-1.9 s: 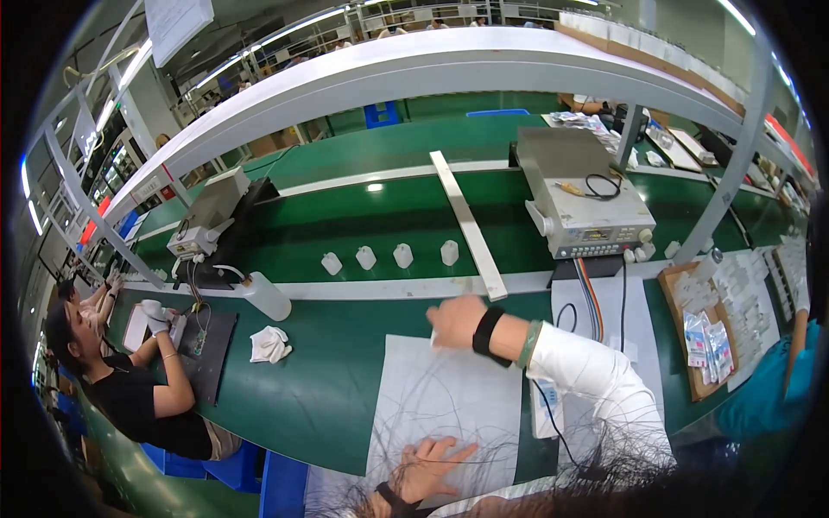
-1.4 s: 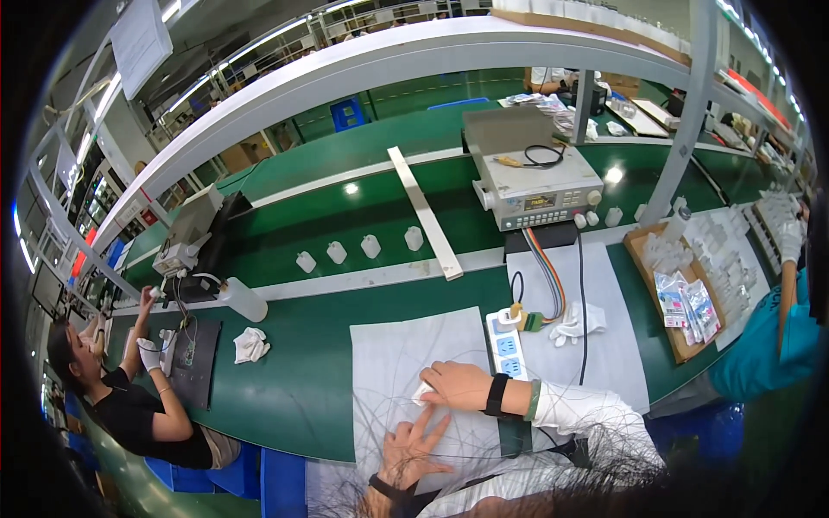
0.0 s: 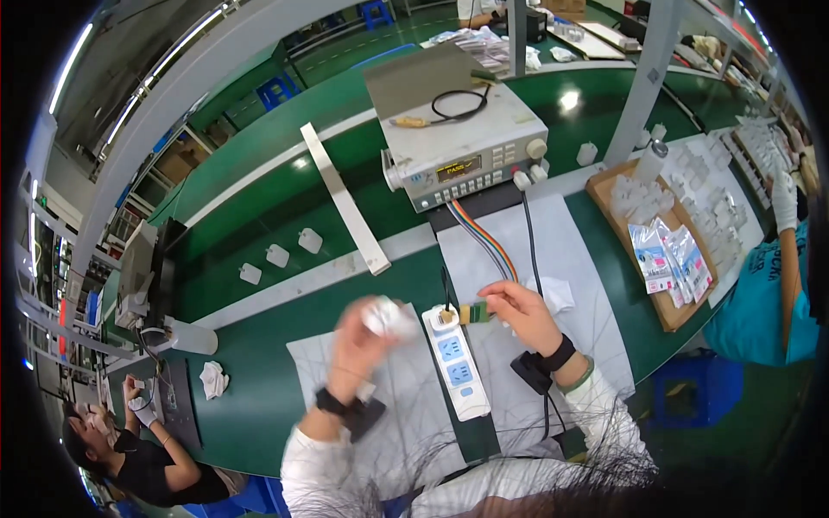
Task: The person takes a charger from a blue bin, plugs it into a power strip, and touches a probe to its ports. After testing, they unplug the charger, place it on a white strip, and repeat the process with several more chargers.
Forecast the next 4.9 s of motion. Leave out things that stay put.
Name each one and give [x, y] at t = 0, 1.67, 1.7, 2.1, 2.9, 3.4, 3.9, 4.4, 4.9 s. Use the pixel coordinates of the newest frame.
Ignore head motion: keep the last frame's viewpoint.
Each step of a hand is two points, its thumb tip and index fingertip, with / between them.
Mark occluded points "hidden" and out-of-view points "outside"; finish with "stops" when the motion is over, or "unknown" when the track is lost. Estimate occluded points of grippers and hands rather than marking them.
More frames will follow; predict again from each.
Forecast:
white USB charger: [443, 319] [441, 322] [440, 322] [374, 229] [399, 212] [399, 212] [399, 212] [399, 212] hidden
white USB charger: [386, 319] [460, 375] [460, 375] [460, 375] [460, 375] [460, 375] [454, 377] [453, 379] [366, 225]
white USB charger: [310, 241] [310, 241] [310, 241] [310, 241] [342, 227] [430, 315] [432, 328] stops
yellow test probe with black cable: [447, 315] [471, 372] [468, 374] [465, 375] [467, 376] [465, 377] [467, 378] [444, 313] [436, 319]
left hand: [392, 334]/[387, 304] [451, 335]/[446, 308] [450, 335]/[445, 308] [375, 244]/[369, 211] [336, 235]/[332, 222] [438, 332]/[429, 306] [462, 389]/[466, 361] [464, 384]/[468, 357] [380, 231]/[375, 207]
right hand: [490, 303]/[482, 295] [472, 380]/[465, 366] [471, 381]/[465, 367] [466, 386]/[455, 368] [465, 387]/[458, 369] [464, 387]/[453, 370] [466, 389]/[461, 373] [446, 319]/[441, 309] [437, 324]/[431, 312]

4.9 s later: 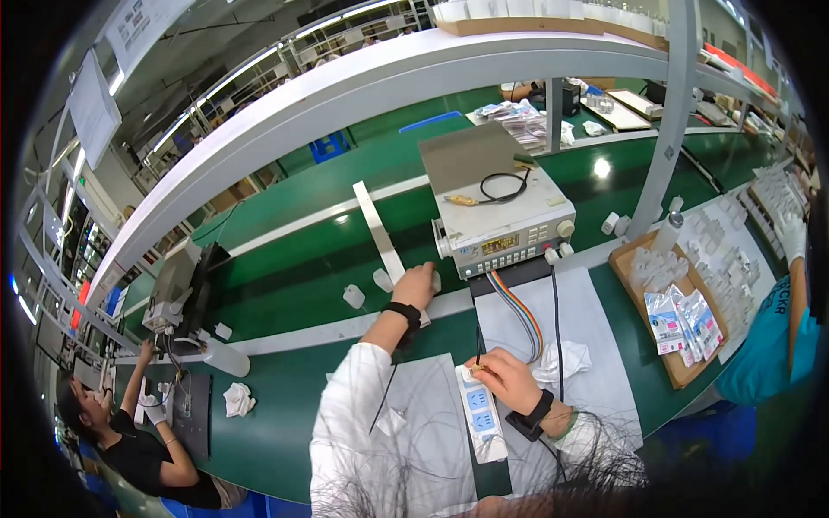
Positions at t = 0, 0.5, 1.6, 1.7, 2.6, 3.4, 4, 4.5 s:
white USB charger: [434, 280] [482, 283] [482, 283] [482, 283] hidden hidden hidden hidden
white USB charger: [470, 374] [470, 374] [470, 374] [479, 373] [442, 279] [599, 240] stops
white USB charger: [383, 280] [383, 280] [383, 280] [383, 280] [383, 280] [383, 280] [383, 280] [487, 418]
white USB charger: [354, 297] [354, 297] [354, 297] [354, 297] [354, 297] [375, 288] [478, 367] [478, 370]
yellow test probe with black cable: [477, 368] [462, 367] [480, 365] [484, 367] [499, 418] [477, 415] [490, 420] [501, 419]
left hand: [432, 286]/[431, 264] [380, 277]/[377, 270] [473, 393]/[470, 365] [478, 385]/[476, 359] [436, 287]/[438, 264] [371, 300]/[366, 286] [476, 382]/[470, 359] [487, 433]/[489, 407]
right hand: [476, 373]/[472, 362] [471, 377]/[463, 364] [480, 372]/[479, 361] [485, 371]/[484, 360] [492, 426]/[489, 415] [480, 426]/[476, 410] [490, 427]/[484, 413] [494, 423]/[491, 410]

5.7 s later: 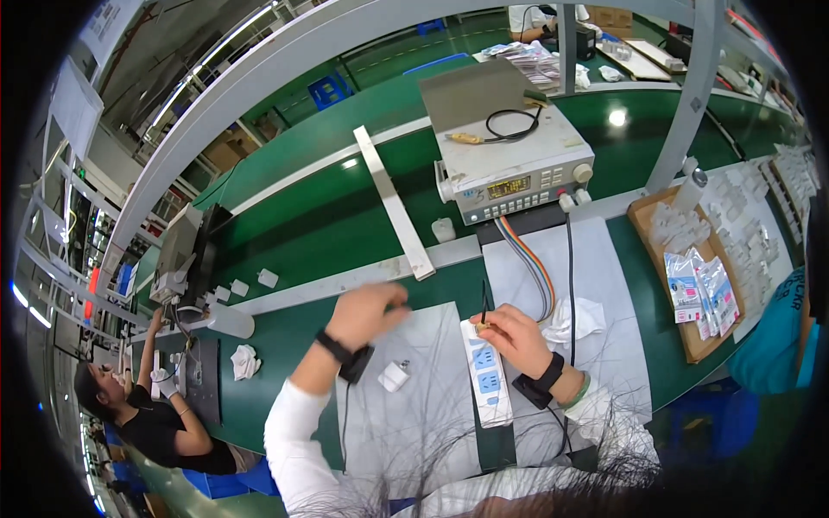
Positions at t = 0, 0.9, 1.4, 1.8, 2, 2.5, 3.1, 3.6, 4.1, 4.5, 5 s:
white USB charger: [394, 377] [476, 376] [486, 381] [430, 359] [451, 356] [477, 373] [488, 384] [488, 384] [488, 384] [488, 384] hidden
white USB charger: [474, 329] [474, 329] [474, 329] [474, 329] [474, 329] [474, 329] [474, 329] [479, 327] [424, 304] [427, 232] [439, 233]
white USB charger: [268, 277] [268, 277] [268, 277] [268, 277] [268, 277] [268, 277] [268, 277] [268, 277] [268, 277] [268, 277] [301, 262]
yellow test probe with black cable: hidden [477, 324] [478, 323] [476, 325] [476, 323] [474, 329] [477, 327] [514, 360] [496, 384] [490, 384] hidden
left hand: [408, 315]/[403, 293] [474, 390]/[481, 362] [483, 394]/[492, 365] [446, 381]/[443, 334] [447, 371]/[453, 342] [493, 393]/[478, 359] [471, 356]/[464, 322] [481, 344]/[481, 321] [445, 322]/[437, 294] [423, 242]/[422, 221] [363, 239]/[364, 225]

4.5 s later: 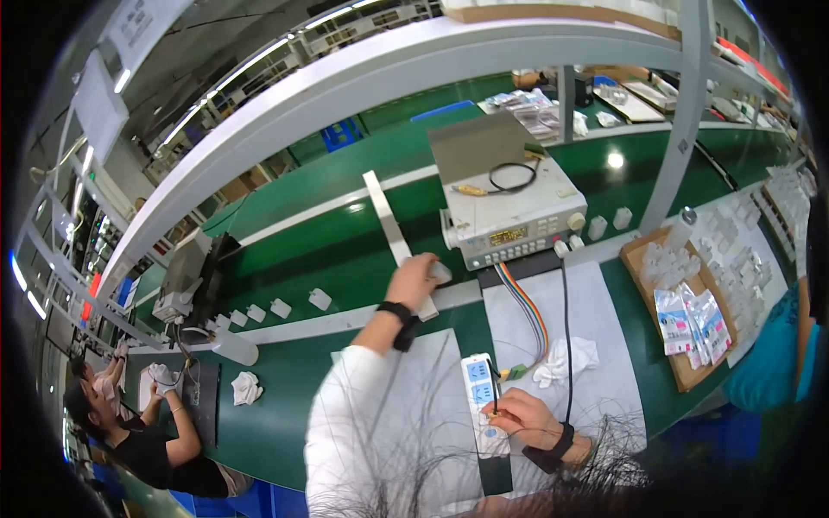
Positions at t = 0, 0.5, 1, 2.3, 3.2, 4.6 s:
white USB charger: [490, 414] hidden hidden [491, 413] [435, 300] [467, 272]
white USB charger: [320, 299] [328, 292] [331, 289] [482, 364] stops
white USB charger: [280, 308] [280, 308] [280, 308] [280, 308] [280, 308] [489, 401]
yellow test probe with black cable: [494, 414] hidden hidden [503, 412] [491, 359] [484, 359]
left hand: [435, 282]/[434, 262] [375, 276]/[378, 263] [333, 298]/[333, 291] [488, 428]/[495, 400] [433, 315]/[433, 285] [486, 420]/[487, 396]
right hand: [490, 423]/[484, 409] [494, 403]/[488, 389] [483, 411]/[476, 397] [502, 416]/[497, 406] [488, 367]/[488, 356] [484, 367]/[483, 352]

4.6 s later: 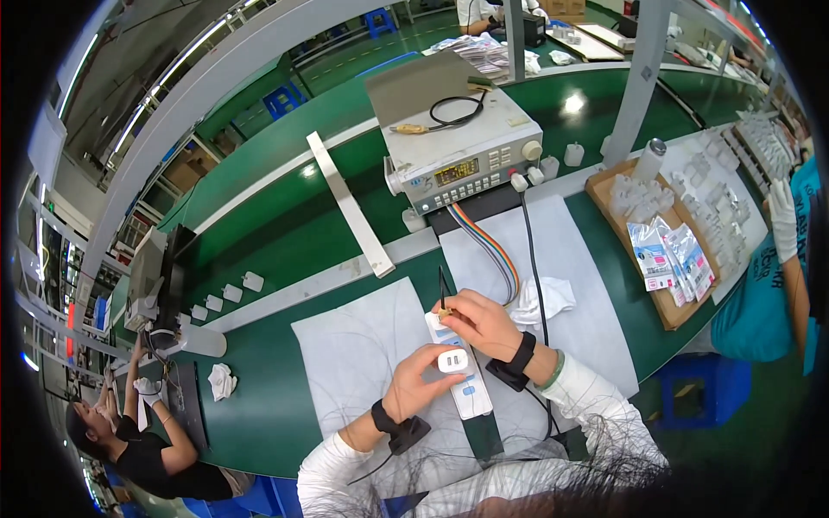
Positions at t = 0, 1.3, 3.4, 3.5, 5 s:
white USB charger: [452, 361] [409, 220] stops
white USB charger: [253, 281] [253, 281] [443, 320] stops
yellow test probe with black cable: [446, 312] [475, 368] [468, 371] [469, 371] [453, 316]
left hand: [459, 378]/[456, 353] [446, 334]/[444, 307] [446, 334]/[441, 301] [447, 333]/[441, 298] [342, 226]/[344, 215]
right hand: [447, 321]/[443, 304] [479, 373]/[470, 361] [467, 382]/[460, 365] [467, 381]/[460, 364] [453, 324]/[446, 309]

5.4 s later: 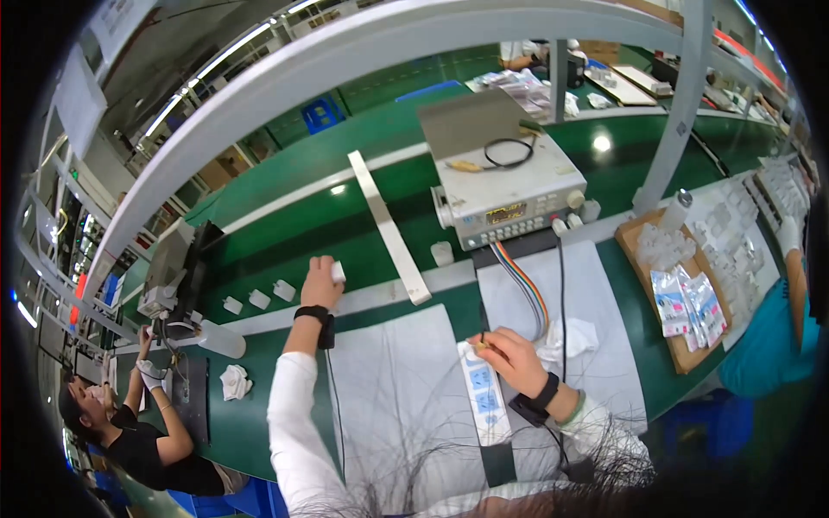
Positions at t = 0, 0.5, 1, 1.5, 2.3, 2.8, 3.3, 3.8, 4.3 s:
white USB charger: [471, 352] [471, 352] [471, 352] [474, 349] [451, 251] stops
white USB charger: [335, 273] [488, 394] [484, 400] [484, 400] [484, 400] [484, 400] [484, 400] [484, 400] [492, 401]
white USB charger: [284, 291] [284, 291] [284, 291] [284, 291] [284, 291] [343, 268] [473, 350] stops
yellow test probe with black cable: [481, 346] [471, 342] [472, 345] [497, 394] [490, 404] [491, 402] [489, 402] [491, 399] [484, 340]
left hand: [329, 283]/[329, 271] [481, 408]/[479, 384] [465, 380]/[463, 352] [476, 362]/[474, 339] [395, 245]/[399, 238] [338, 276]/[332, 263] [471, 360]/[466, 338] [475, 405]/[479, 370] [486, 412]/[496, 388]
right hand: [481, 353]/[477, 340] [473, 350]/[470, 334] [473, 352]/[470, 336] [497, 400]/[492, 389] [488, 411]/[482, 397] [489, 410]/[482, 397] [489, 408]/[482, 396] [489, 406]/[486, 392] [484, 348]/[477, 336]

